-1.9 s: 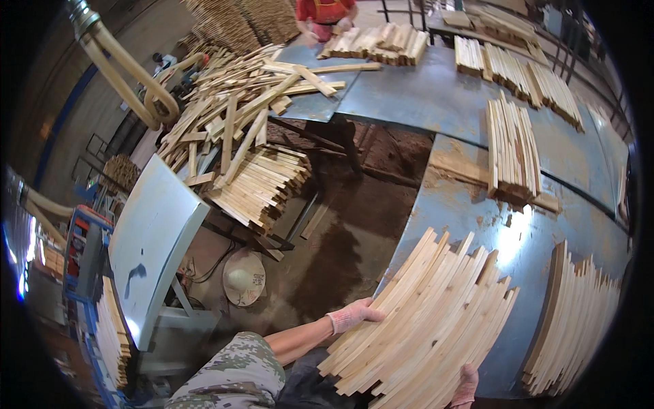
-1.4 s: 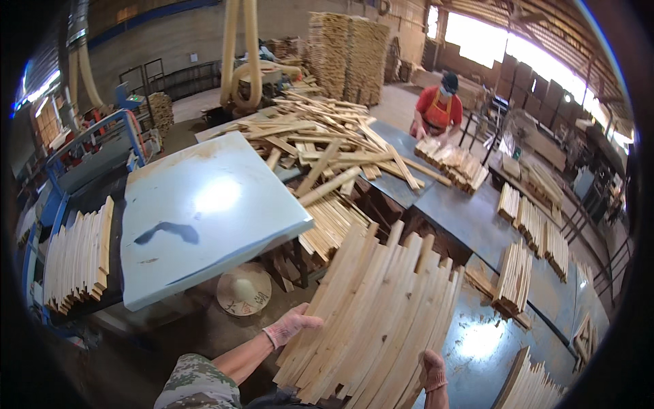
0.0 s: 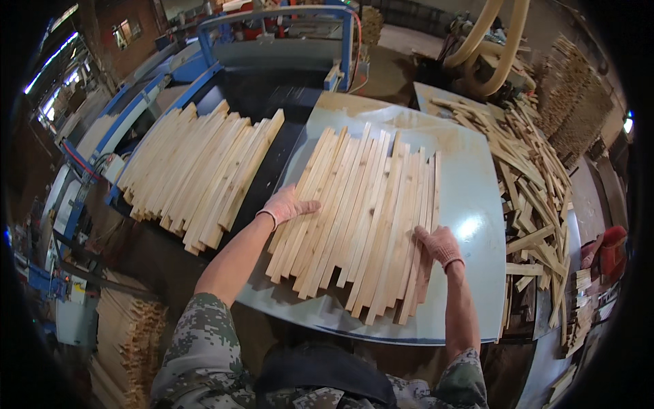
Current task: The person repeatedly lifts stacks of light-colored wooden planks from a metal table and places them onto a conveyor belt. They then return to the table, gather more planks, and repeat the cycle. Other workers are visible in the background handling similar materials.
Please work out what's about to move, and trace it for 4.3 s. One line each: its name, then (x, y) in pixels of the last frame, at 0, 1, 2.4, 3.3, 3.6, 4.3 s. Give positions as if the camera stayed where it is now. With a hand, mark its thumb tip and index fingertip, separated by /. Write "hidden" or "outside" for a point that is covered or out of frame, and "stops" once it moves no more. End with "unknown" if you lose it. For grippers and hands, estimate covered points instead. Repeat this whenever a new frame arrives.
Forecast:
bundle of light wooden planks: (360, 218) (375, 215) (342, 200) (342, 206) (342, 208) (369, 220)
small batch of light wooden planks: (305, 202) (309, 183) (293, 93) stops
left hand: (321, 213)/(304, 190) (300, 229)/(291, 190) (125, 169)/(110, 160) (176, 223)/(189, 221) (206, 244)/(222, 243) (284, 254)/(293, 234)
right hand: (421, 228)/(431, 237) (429, 225)/(432, 226) (341, 236)/(365, 213) (338, 232)/(362, 212) (337, 232)/(361, 212) (431, 229)/(457, 228)

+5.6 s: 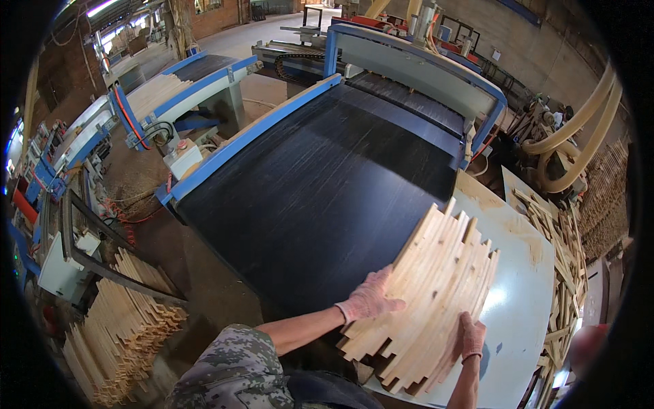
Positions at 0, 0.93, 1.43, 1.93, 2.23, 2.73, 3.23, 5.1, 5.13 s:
bundle of light wooden planks: (427, 297) (263, 176) (328, 218) hidden hidden hidden hidden hidden hidden
left hand: (402, 306)/(390, 265) (234, 184)/(226, 168) (365, 332)/(375, 335) outside outside outside outside unknown
right hand: (467, 315)/(466, 323) (284, 212)/(287, 205) (322, 377)/(324, 376) outside outside outside outside unknown

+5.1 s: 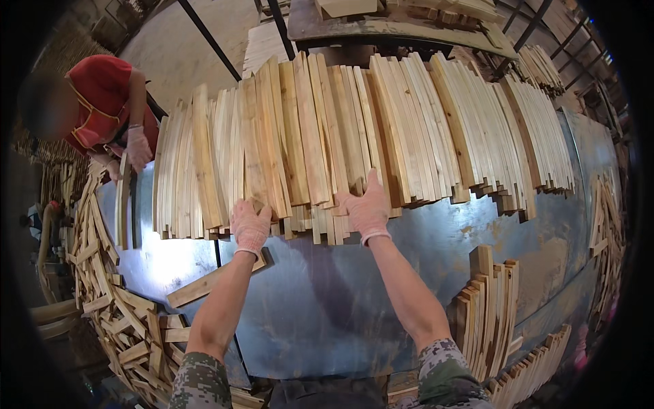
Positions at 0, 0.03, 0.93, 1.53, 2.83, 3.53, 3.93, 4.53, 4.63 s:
small bunch of narrow wooden planks: (298, 133) (303, 134) (293, 131) (274, 136) (278, 142) (271, 137) (278, 140) (302, 258) (304, 277)
left hand: (267, 210)/(253, 203) (268, 209)/(254, 201) (312, 183)/(280, 144) (269, 187)/(255, 170) (243, 187)/(255, 183) (225, 194)/(202, 179) (261, 182)/(249, 175) (277, 288)/(276, 274) (285, 306)/(281, 288)
right hand: (341, 194)/(371, 173) (341, 191)/(371, 171) (333, 190)/(354, 152) (281, 190)/(312, 150) (273, 190)/(304, 150) (276, 194)/(303, 154) (291, 167)/(322, 149) (311, 281)/(334, 268) (314, 296)/(339, 282)

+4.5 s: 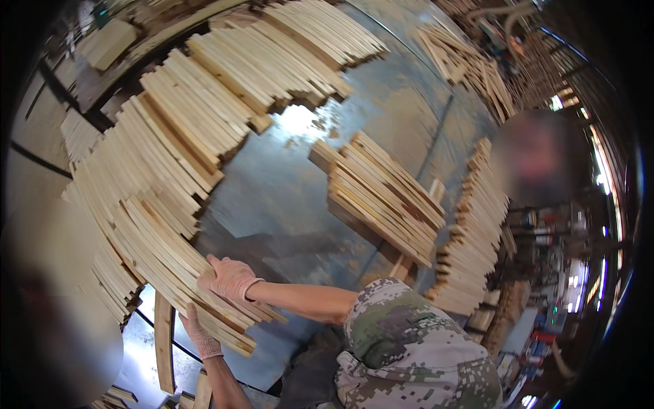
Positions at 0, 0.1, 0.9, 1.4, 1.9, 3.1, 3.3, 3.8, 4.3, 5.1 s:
small bunch of narrow wooden planks: (184, 268) (197, 279) (346, 247) (350, 245) (345, 247) (359, 216) stops
single wooden plank: (165, 340) (165, 340) (165, 340) (165, 340) (165, 340) (165, 340) (163, 344) (170, 347) (182, 382) (182, 382)
wide bundle of light wooden planks: (97, 177) (97, 177) (97, 177) (97, 177) (97, 177) (97, 177) (97, 177) (97, 177) (98, 221) (108, 243)
left hand: (191, 306)/(186, 298) (209, 314)/(199, 304) (374, 276)/(352, 273) (364, 273)/(357, 285) (357, 267)/(353, 281) (228, 286)/(214, 284) (171, 286)/(157, 291) (181, 308)/(163, 304) (150, 279)/(148, 286) (168, 303)/(174, 310)
right hand: (202, 279)/(215, 256) (214, 288)/(228, 264) (377, 251)/(386, 243) (424, 268)/(436, 262) (420, 269)/(418, 268) (333, 299)/(329, 289) (268, 264)/(274, 257) (208, 184)/(214, 160) (209, 192)/(213, 169) (235, 213)/(239, 201)

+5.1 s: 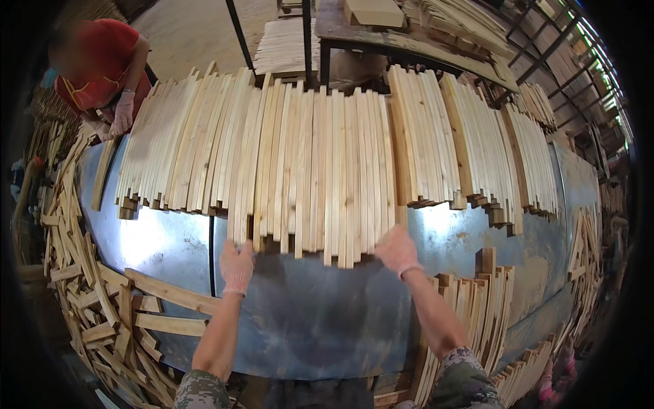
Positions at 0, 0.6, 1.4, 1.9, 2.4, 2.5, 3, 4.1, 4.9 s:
wide bundle of light wooden planks: (315, 172) (312, 266) (317, 257) (318, 274) (264, 346) (240, 374) outside outside hidden
left hand: (248, 243)/(244, 251) (227, 294)/(211, 283) (232, 254)/(222, 243) (252, 277)/(255, 266) (217, 354)/(219, 330) (204, 373)/(200, 347) outside outside unknown
right hand: (381, 245)/(389, 238) (393, 301)/(414, 284) (392, 261)/(405, 243) (399, 277)/(395, 265) (388, 315)/(380, 294) (361, 331)/(351, 303) outside/(169, 396) outside outside

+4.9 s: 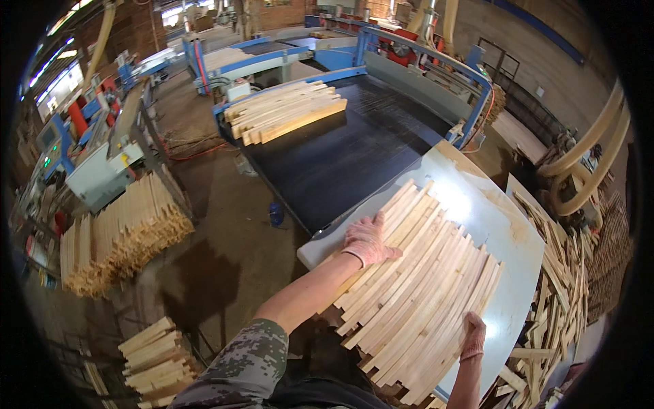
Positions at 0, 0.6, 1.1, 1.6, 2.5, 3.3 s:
wide bundle of light wooden planks: (419, 291) (363, 194) (339, 167) (339, 167) (328, 152) (324, 148)
single wooden plank: hidden hidden (379, 207) (379, 215) (413, 207) (413, 207)
left hand: (401, 254)/(379, 212) (347, 163)/(334, 138) (321, 137)/(314, 118) (319, 135)/(315, 116) (244, 98)/(236, 84) (176, 197)/(182, 203)
right hand: (473, 317)/(470, 316) (420, 224)/(421, 223) (383, 181)/(387, 187) (386, 183)/(387, 203) (384, 197)/(386, 209) (316, 240)/(337, 247)

